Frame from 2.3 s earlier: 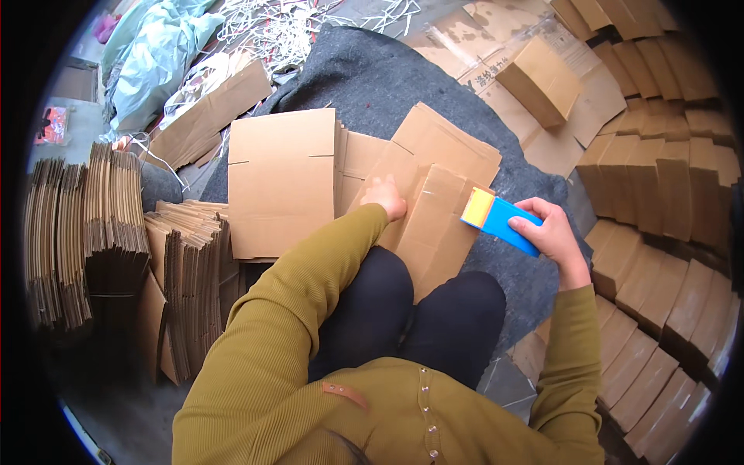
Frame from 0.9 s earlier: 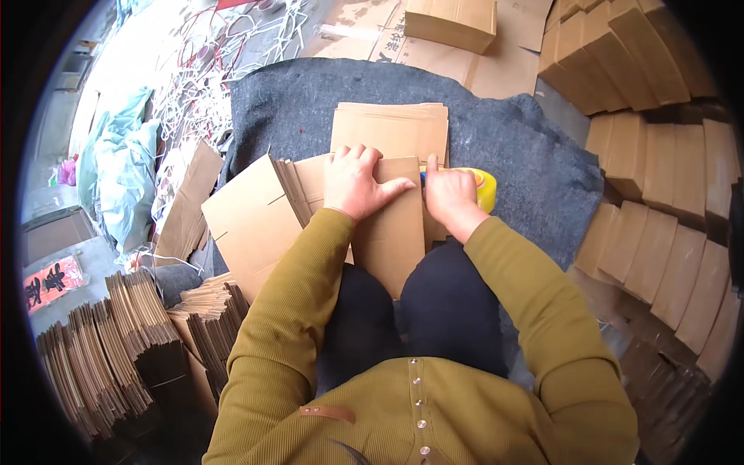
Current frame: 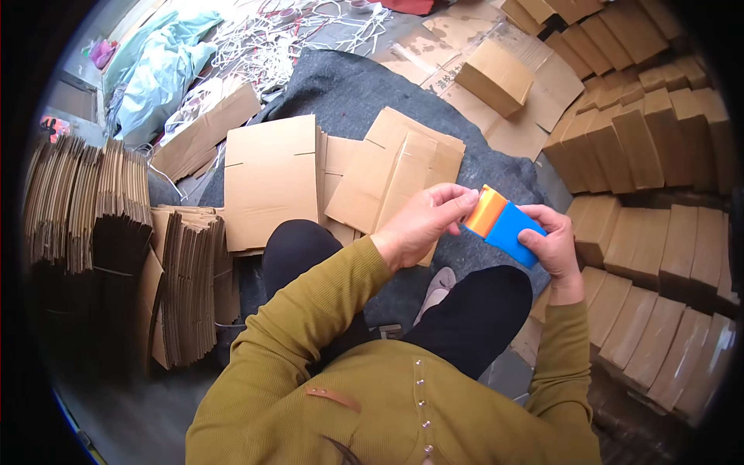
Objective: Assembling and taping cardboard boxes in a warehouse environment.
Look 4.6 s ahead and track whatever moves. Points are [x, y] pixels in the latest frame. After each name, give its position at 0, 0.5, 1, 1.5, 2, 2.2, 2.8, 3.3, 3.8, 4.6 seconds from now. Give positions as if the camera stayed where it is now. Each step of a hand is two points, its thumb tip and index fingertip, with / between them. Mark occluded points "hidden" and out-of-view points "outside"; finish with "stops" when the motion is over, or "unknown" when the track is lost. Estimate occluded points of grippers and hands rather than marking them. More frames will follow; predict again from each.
blue tape dispenser: [505, 226] [445, 272] [462, 251] [463, 257] [461, 251] [461, 250] [482, 260] [462, 269] [376, 290] [510, 230]
brown cardboard box: [416, 186] [416, 186] [416, 186] [423, 197] [416, 198] [418, 198] [421, 203] [422, 200] [405, 195] [401, 206]
left hand: [470, 190]/[477, 198] [400, 243]/[402, 249] [355, 202]/[355, 210] [381, 220]/[381, 223] [409, 269]/[412, 257] [410, 265]/[417, 261] [405, 264]/[413, 263] [409, 262]/[415, 258] [431, 163]/[431, 139] [343, 175]/[341, 180]
right hand: [520, 233]/[517, 209] [457, 272]/[459, 267] [466, 245]/[478, 249] [466, 252]/[478, 256] [466, 245]/[474, 248] [465, 245]/[471, 246] [483, 259]/[497, 258] [429, 251]/[437, 227] [376, 287]/[382, 276] [503, 227]/[521, 222]

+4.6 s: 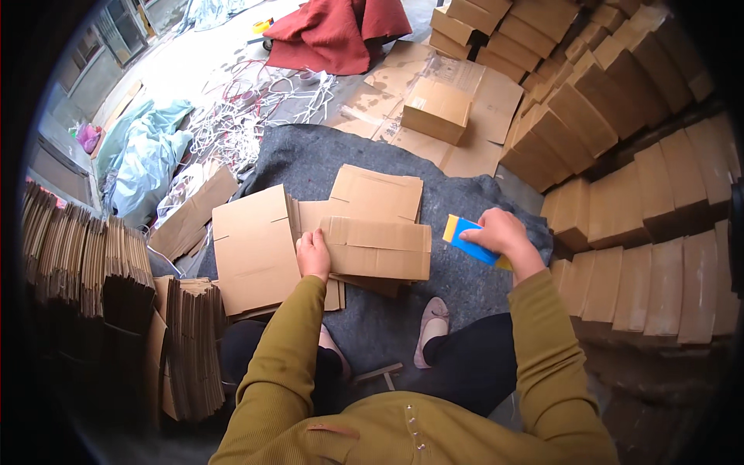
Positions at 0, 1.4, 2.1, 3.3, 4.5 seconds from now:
blue tape dispenser: [473, 241] [416, 283] [373, 241] [386, 237] [433, 245]
brown cardboard box: [377, 250] [368, 248] [368, 248] [350, 256] [368, 248]
left hand: [317, 231]/[317, 236] [330, 257]/[337, 262] [320, 227]/[318, 232] [318, 235]/[321, 232] [332, 229]/[334, 232]
right hand: [464, 239]/[483, 231] [421, 275]/[429, 279] [361, 229]/[388, 231] [369, 224]/[396, 223] [440, 239]/[452, 243]

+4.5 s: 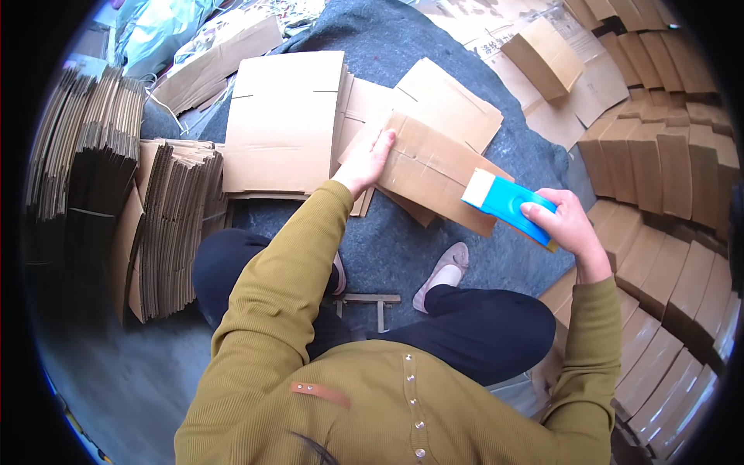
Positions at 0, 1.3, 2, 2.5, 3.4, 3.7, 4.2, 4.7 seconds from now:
blue tape dispenser: [511, 208] [553, 248] [526, 230] [507, 229] [479, 229] [482, 228] [489, 239] [619, 175]
brown cardboard box: [436, 174] [420, 170] [405, 167] [391, 153] [406, 154] [410, 152] [412, 166] [576, 55]
left hand: [393, 129]/[388, 130] [460, 226]/[464, 183] [447, 224]/[453, 180] unknown
right hand: [526, 208]/[530, 215] [564, 256]/[563, 254] [497, 207]/[497, 200] [479, 220]/[490, 190] [476, 193]/[482, 204] [475, 191]/[483, 200] [477, 207]/[486, 214] [628, 154]/[641, 154]

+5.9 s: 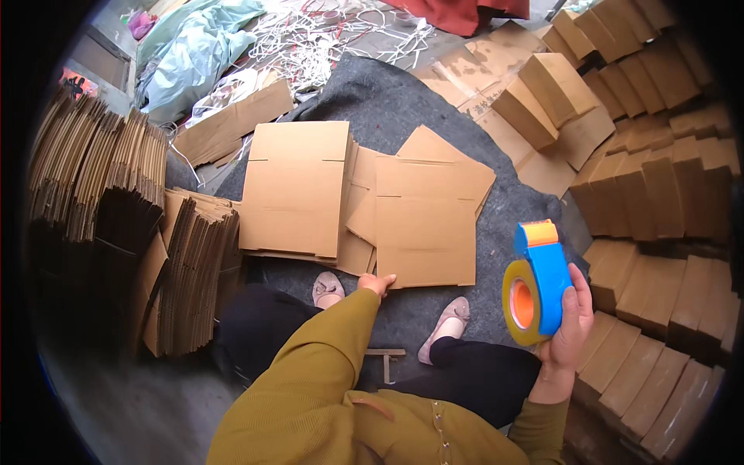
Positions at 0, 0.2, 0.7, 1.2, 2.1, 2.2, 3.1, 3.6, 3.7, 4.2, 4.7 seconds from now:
blue tape dispenser: [536, 285] [524, 294] [479, 293] [504, 298] [499, 260] [501, 261] [513, 216] [526, 234] [522, 232] [514, 211] [517, 230]
brown cardboard box: [425, 221] [451, 229] [454, 263] [479, 276] [466, 225] [468, 226] [459, 219] [457, 238] [457, 238] [456, 235] [448, 231]
left hand: [403, 276]/[387, 275] [427, 279]/[422, 271] [436, 328]/[433, 296] [464, 288]/[457, 265] [442, 222]/[450, 200] [445, 219]/[449, 197] [466, 204]/[476, 187] [423, 234]/[430, 199] [433, 228]/[430, 195] [429, 309]/[439, 271] [441, 263]/[421, 264]
right hand: [573, 293]/[574, 272] [553, 278]/[545, 264] [453, 271]/[470, 269] [491, 279]/[494, 266] [509, 231]/[508, 228] [508, 230]/[507, 227] [507, 221]/[505, 225] [507, 219]/[506, 223] [499, 215]/[500, 216] stops

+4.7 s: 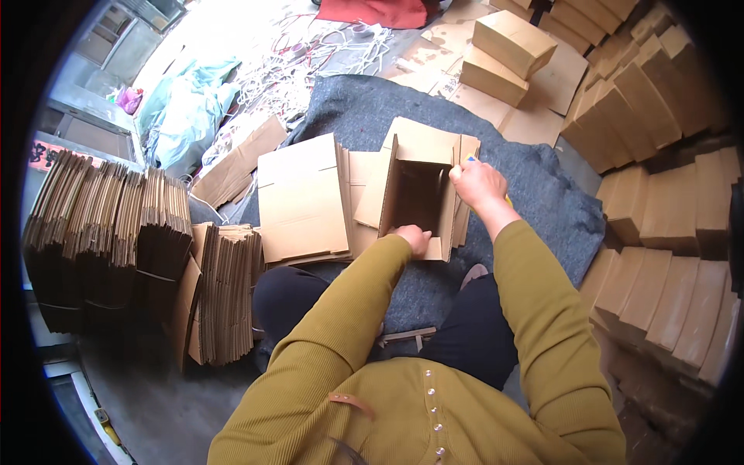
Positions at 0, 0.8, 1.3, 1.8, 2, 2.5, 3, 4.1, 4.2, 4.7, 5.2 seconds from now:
blue tape dispenser: [486, 177] [490, 184] [490, 186] [488, 207] [481, 217] [479, 211] [484, 213] [482, 255] [478, 254] [479, 249] [491, 244]
left hand: [429, 232]/[413, 240] [433, 196]/[434, 175] [435, 215]/[413, 173] [425, 197]/[420, 183] [433, 170]/[430, 150] [428, 195]/[420, 166] [428, 263]/[420, 218] [434, 164]/[428, 135] [433, 162]/[426, 138] [425, 168]/[411, 140] [419, 198]/[395, 155]
right hand: [460, 169]/[464, 173] [455, 167]/[460, 170] [434, 169]/[455, 173] [439, 213]/[449, 176] [432, 222]/[442, 185] [428, 213]/[438, 178] [473, 188]/[492, 168] [425, 256]/[447, 248] [424, 256]/[445, 250] [425, 252]/[447, 246] [432, 252]/[452, 239]

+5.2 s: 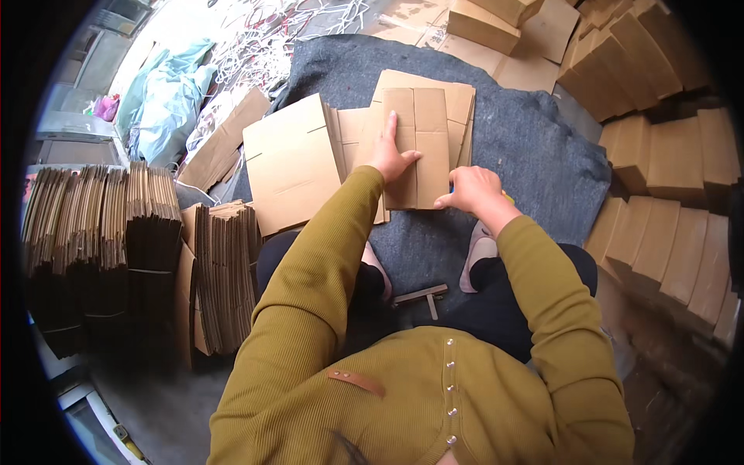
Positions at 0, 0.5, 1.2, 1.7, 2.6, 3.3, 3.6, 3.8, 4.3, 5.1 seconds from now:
blue tape dispenser: [500, 195] [473, 177] [501, 115] [477, 131] [477, 108] [479, 113] [476, 112] [479, 114] [502, 125] [491, 169]
left hand: [419, 151]/[389, 109] [426, 167]/[396, 126] [441, 119]/[422, 104] [441, 109]/[451, 116] [381, 111]/[387, 115] [389, 142]/[375, 135] [433, 100]/[430, 93] [430, 98]/[428, 105] [428, 98]/[424, 106] [418, 90]/[410, 100]
right hand: [438, 207]/[458, 192] [446, 181]/[464, 163] [516, 115]/[514, 100] [494, 140]/[491, 118] [486, 104]/[486, 97] [490, 109]/[488, 101] [487, 109]/[485, 102] [487, 111]/[490, 108] [504, 122]/[510, 120] [459, 168]/[468, 161]

